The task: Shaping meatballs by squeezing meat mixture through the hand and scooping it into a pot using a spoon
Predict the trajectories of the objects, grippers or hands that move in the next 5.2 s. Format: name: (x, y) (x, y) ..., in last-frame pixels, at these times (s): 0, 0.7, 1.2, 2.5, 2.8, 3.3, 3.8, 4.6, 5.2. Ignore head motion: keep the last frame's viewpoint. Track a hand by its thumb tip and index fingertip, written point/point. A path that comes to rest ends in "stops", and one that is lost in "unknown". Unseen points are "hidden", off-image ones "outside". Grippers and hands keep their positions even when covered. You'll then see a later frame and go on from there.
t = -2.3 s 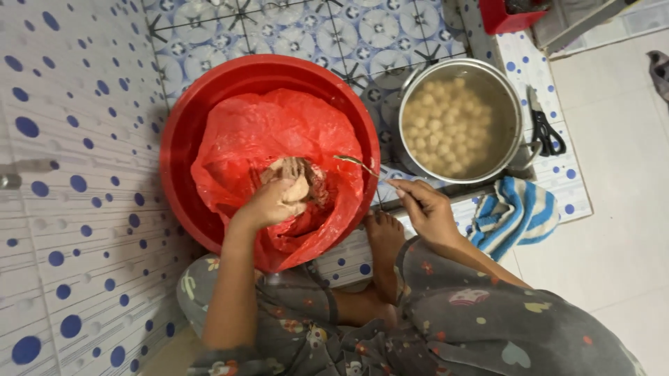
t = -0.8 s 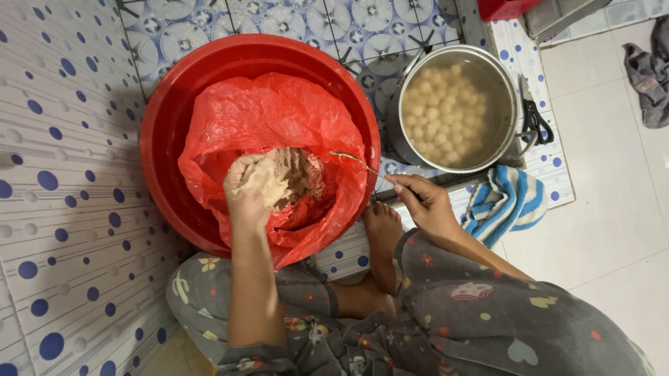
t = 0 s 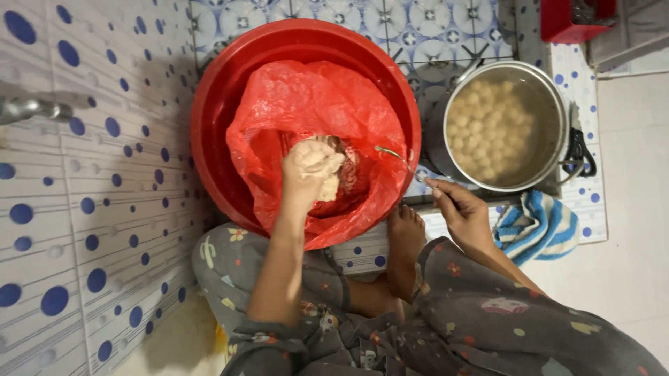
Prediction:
gold metal spoon: (405, 161) (404, 162) (405, 162) (359, 163) (365, 172) (519, 125) (509, 109) (376, 182) (395, 180)
handful of meat paste: (320, 167) (317, 167) (315, 167) (329, 169) (321, 163) (319, 154) (326, 161) (327, 147) (310, 157)
pale meatball: hidden hidden hidden (320, 156) (340, 161) (507, 109) hidden hidden hidden
left hand: (336, 152)/(326, 146) (338, 162)/(322, 156) (340, 157)/(329, 145) (347, 155)/(330, 149) (340, 160)/(336, 155) (339, 153)/(327, 151) (341, 144)/(317, 160) (337, 132)/(321, 118) (293, 131)/(312, 137)
right hand: (433, 192)/(426, 182) (434, 192)/(427, 182) (433, 191)/(428, 183) (396, 183)/(381, 174) (400, 188)/(392, 185) (528, 152)/(524, 145) (510, 141)/(513, 132) (404, 196)/(392, 191) (420, 200)/(409, 192)

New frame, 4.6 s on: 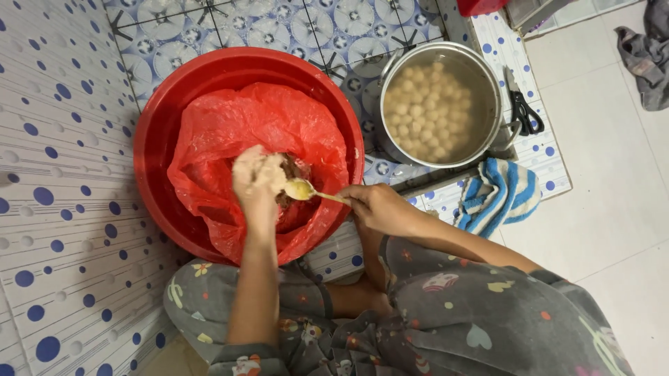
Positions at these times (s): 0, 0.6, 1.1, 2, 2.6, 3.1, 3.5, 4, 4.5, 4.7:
gold metal spoon: (320, 194) (339, 187) (344, 188) (343, 189) (342, 187) (337, 188) (319, 164) (288, 180) (335, 173) (406, 128)
handful of meat paste: (266, 172) (256, 184) (264, 189) (253, 193) (261, 188) (257, 193) (265, 188) (277, 192) (276, 183) (269, 180)
pale meatball: hidden hidden hidden hidden hidden hidden hidden (267, 182) (313, 163) (389, 114)
left hand: (270, 156)/(253, 146) (233, 163)/(255, 164) (281, 176)/(268, 168) (261, 177)/(264, 186) (267, 175)/(265, 172) (275, 175)/(264, 188) (283, 176)/(272, 161) (298, 168)/(287, 174) (285, 168)/(282, 168) (285, 175)/(275, 175)
right hand: (348, 201)/(338, 199) (367, 201)/(355, 196) (370, 200)/(358, 195) (372, 199)/(361, 197) (370, 198)/(358, 194) (362, 197)/(359, 209) (352, 181)/(336, 172) (324, 191)/(304, 184) (367, 186)/(357, 181) (425, 150)/(418, 144)

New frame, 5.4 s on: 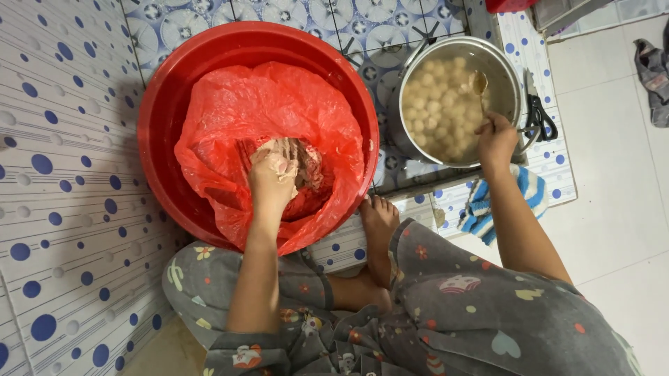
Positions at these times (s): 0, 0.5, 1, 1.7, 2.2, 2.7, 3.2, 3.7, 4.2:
gold metal spoon: (482, 101) (448, 112) (478, 81) (438, 77) (322, 182) (340, 183) (349, 174) stops
handful of meat paste: (278, 165) (280, 168) (279, 167) (279, 171) (275, 165) (269, 164) (273, 171) (269, 173) (268, 178)
left hand: (298, 163)/(288, 165) (293, 164)/(287, 169) (295, 163)/(284, 172) (292, 157)/(275, 168) (300, 158)/(294, 146) (284, 148)/(275, 152) (292, 158)/(285, 159) (288, 158)/(285, 165) (285, 164)/(277, 176)
right hand: (491, 123)/(486, 114) (462, 125)/(458, 120) (484, 114)/(488, 96) (455, 111)/(448, 100) (348, 192)/(341, 188) (368, 195)/(357, 189) (376, 188)/(368, 185) stops

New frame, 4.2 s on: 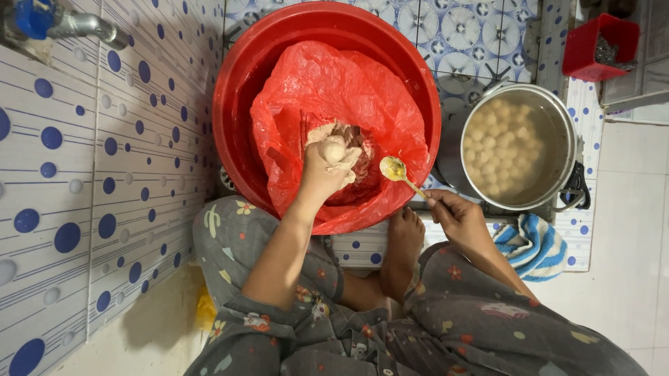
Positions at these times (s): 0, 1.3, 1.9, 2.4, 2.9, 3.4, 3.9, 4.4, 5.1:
gold metal spoon: (408, 182) (407, 158) (384, 165) (452, 164) (542, 160) (420, 170) (398, 184) (403, 189) (405, 188)
handful of meat paste: (337, 157) (352, 161) (354, 170) (342, 155) (340, 152) (354, 160) (357, 153) (350, 147) (343, 151)
pale meatball: hidden hidden (354, 156) (441, 143) hidden hidden hidden hidden hidden
left hand: (356, 149)/(346, 158) (372, 164)/(368, 142) (368, 161)/(364, 161) (358, 145)/(356, 145) (357, 152)/(349, 152) (361, 136)/(351, 136) (381, 149)/(378, 142) (360, 130)/(361, 143) (367, 150)/(351, 153)
right hand: (431, 202)/(423, 199) (434, 184)/(420, 171) (416, 192)/(400, 178) (467, 185)/(461, 179) (539, 180)/(538, 171) (441, 190)/(434, 184) (422, 202)/(413, 196) (423, 206)/(415, 200) (428, 206)/(419, 203)

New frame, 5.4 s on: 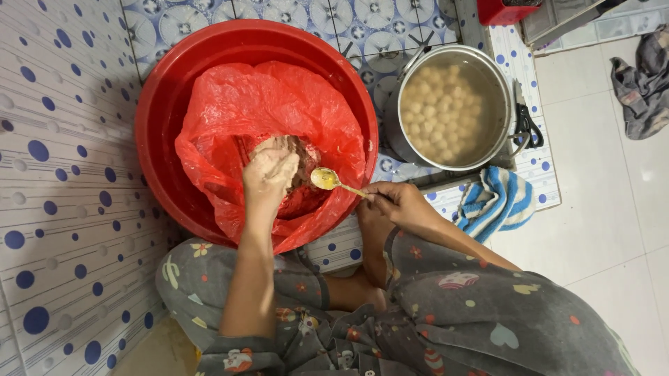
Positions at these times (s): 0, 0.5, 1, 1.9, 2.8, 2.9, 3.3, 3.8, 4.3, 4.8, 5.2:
gold metal spoon: (345, 187) (341, 187) (343, 188) (343, 176) (306, 165) (305, 168) (352, 152) (441, 100) (334, 183) (342, 191) (348, 192)
pale meatball: hidden hidden hidden hidden (279, 164) (281, 164) (332, 137) hidden hidden hidden hidden
left hand: (293, 156)/(286, 154) (292, 169)/(290, 164) (291, 159)/(278, 168) (279, 160)/(278, 165) (296, 154)/(290, 166) (295, 160)/(294, 166) (284, 164)/(280, 167) (292, 156)/(281, 161) (284, 143)/(281, 137) (286, 149)/(278, 147) (285, 155)/(275, 160)
right hand: (371, 197)/(362, 195) (367, 200)/(359, 197) (367, 200)/(361, 199) (369, 191)/(361, 187) (340, 184)/(324, 173) (339, 186)/(323, 178) (380, 168)/(370, 161) (450, 121)/(448, 115) (365, 192)/(352, 191) (367, 199)/(358, 197) (378, 201)/(365, 197)

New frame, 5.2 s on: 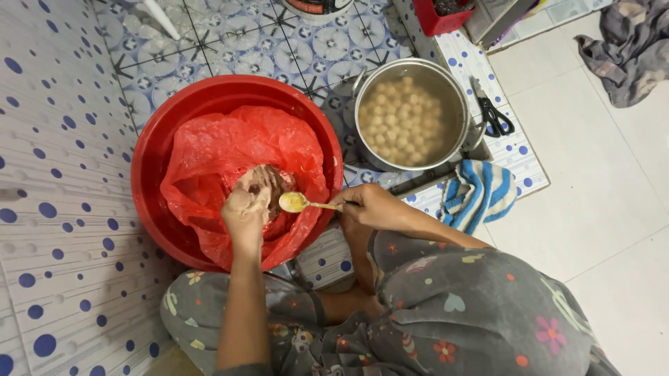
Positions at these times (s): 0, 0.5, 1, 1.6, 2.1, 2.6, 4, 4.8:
gold metal spoon: (315, 205) (319, 193) (318, 193) (315, 179) (271, 182) (290, 198) (302, 188) (303, 181)
handful of meat paste: (251, 198) (249, 201) (254, 198) (249, 202) (266, 202) (266, 204) (263, 192) (277, 205)
left hand: (262, 184)/(254, 189) (268, 198)/(259, 195) (275, 183)/(267, 183) (258, 188)/(259, 184) (279, 185)/(273, 195) (282, 195)/(281, 193) (279, 181)/(268, 180) (273, 173)/(272, 193)
right hand: (342, 209)/(332, 207) (348, 203)/(338, 200) (345, 201)/(336, 199) (343, 190)/(332, 187) (314, 191)/(297, 188) (319, 206)/(310, 209) (332, 199)/(318, 195) (327, 195)/(318, 188)

